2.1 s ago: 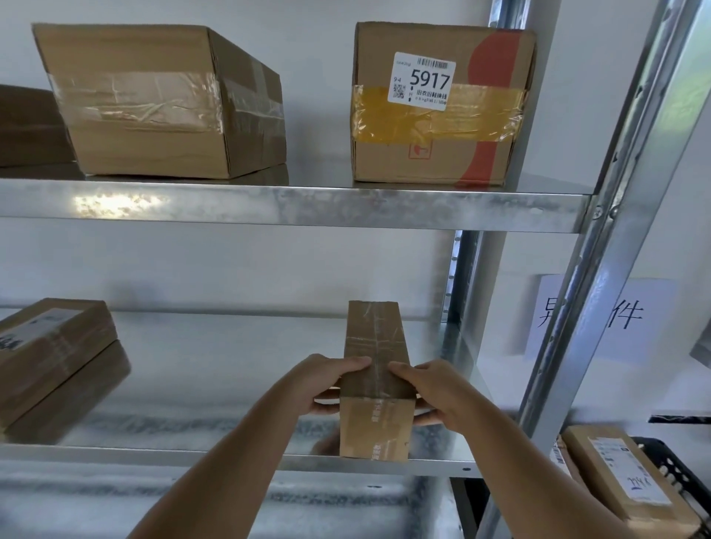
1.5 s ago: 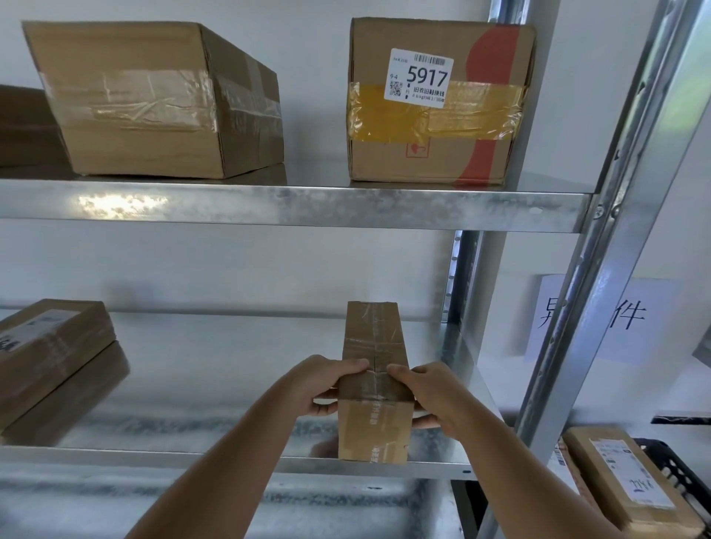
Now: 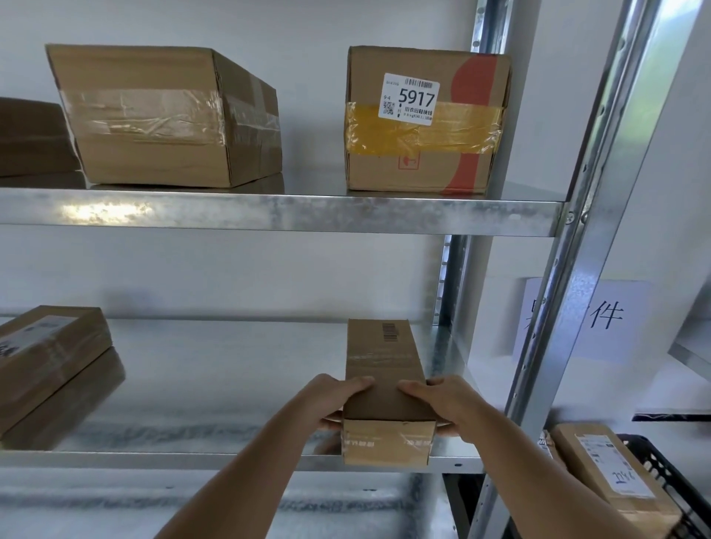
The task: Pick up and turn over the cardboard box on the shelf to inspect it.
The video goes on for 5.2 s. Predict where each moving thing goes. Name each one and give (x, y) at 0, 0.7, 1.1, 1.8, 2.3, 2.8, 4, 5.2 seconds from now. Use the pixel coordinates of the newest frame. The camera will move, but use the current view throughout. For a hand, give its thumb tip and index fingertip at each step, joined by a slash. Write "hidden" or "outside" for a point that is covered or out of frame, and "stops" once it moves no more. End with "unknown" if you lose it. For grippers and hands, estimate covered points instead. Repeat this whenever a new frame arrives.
small long cardboard box: (386, 391) (386, 392) (387, 394) (388, 392) (383, 394) (383, 394) (394, 363) (393, 365)
left hand: (372, 380)/(356, 396) (370, 380)/(356, 391) (369, 375)/(365, 381) (369, 347)/(369, 385) (379, 372)/(365, 386) (380, 370)/(365, 388) (357, 299)/(360, 340) (388, 298)/(371, 321)
right hand: (397, 385)/(411, 396) (396, 389)/(412, 398) (398, 388)/(412, 404) (397, 373)/(407, 380) (391, 375)/(402, 388) (392, 375)/(402, 388) (438, 344)/(421, 355) (399, 297)/(412, 321)

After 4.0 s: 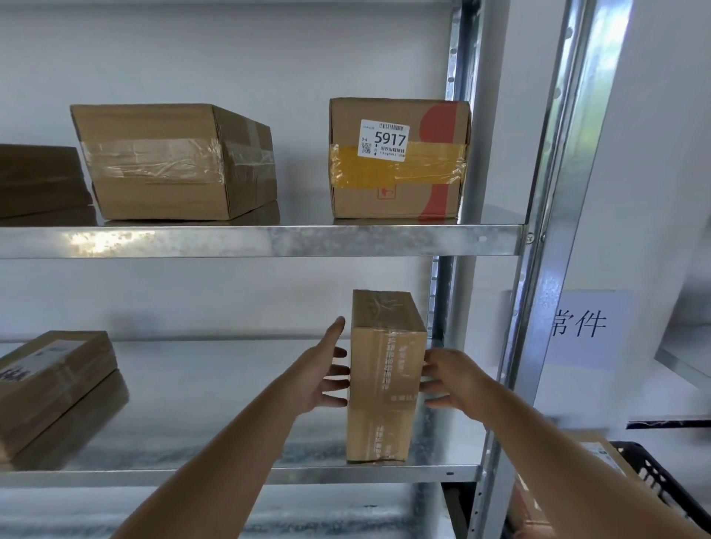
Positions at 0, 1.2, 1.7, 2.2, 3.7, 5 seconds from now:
small long cardboard box: (384, 376) (383, 377) (385, 376) (376, 351) (381, 381) (384, 337)
left hand: (347, 316)/(353, 354) (377, 314)/(363, 336) (335, 375)/(352, 395) (330, 357)/(358, 383) (374, 327)/(358, 345) (329, 290)/(359, 337)
right hand: (426, 356)/(410, 367) (386, 313)/(401, 335) (421, 376)/(400, 403) (417, 364)/(395, 388) (387, 325)/(398, 341) (389, 306)/(390, 313)

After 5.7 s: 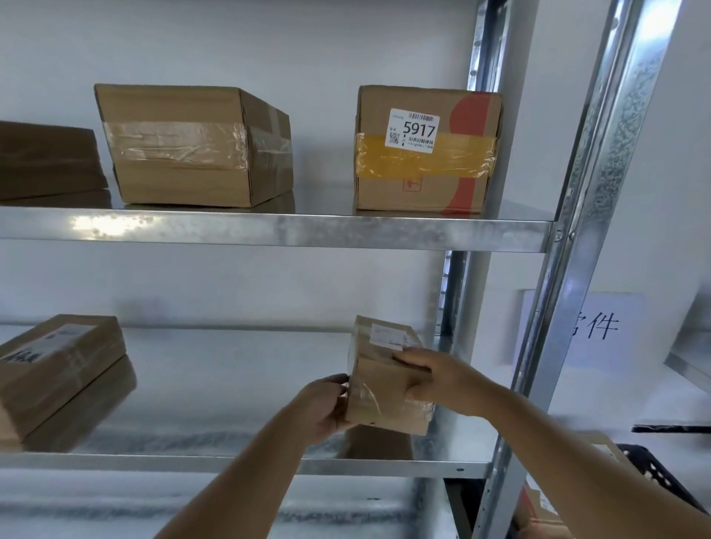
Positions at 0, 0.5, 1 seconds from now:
small long cardboard box: (389, 376) (388, 392) (387, 380)
left hand: (343, 399)/(358, 388) (340, 384)/(357, 396) (347, 381)/(370, 392)
right hand: (407, 397)/(391, 356) (419, 387)/(409, 389) (428, 390)/(403, 397)

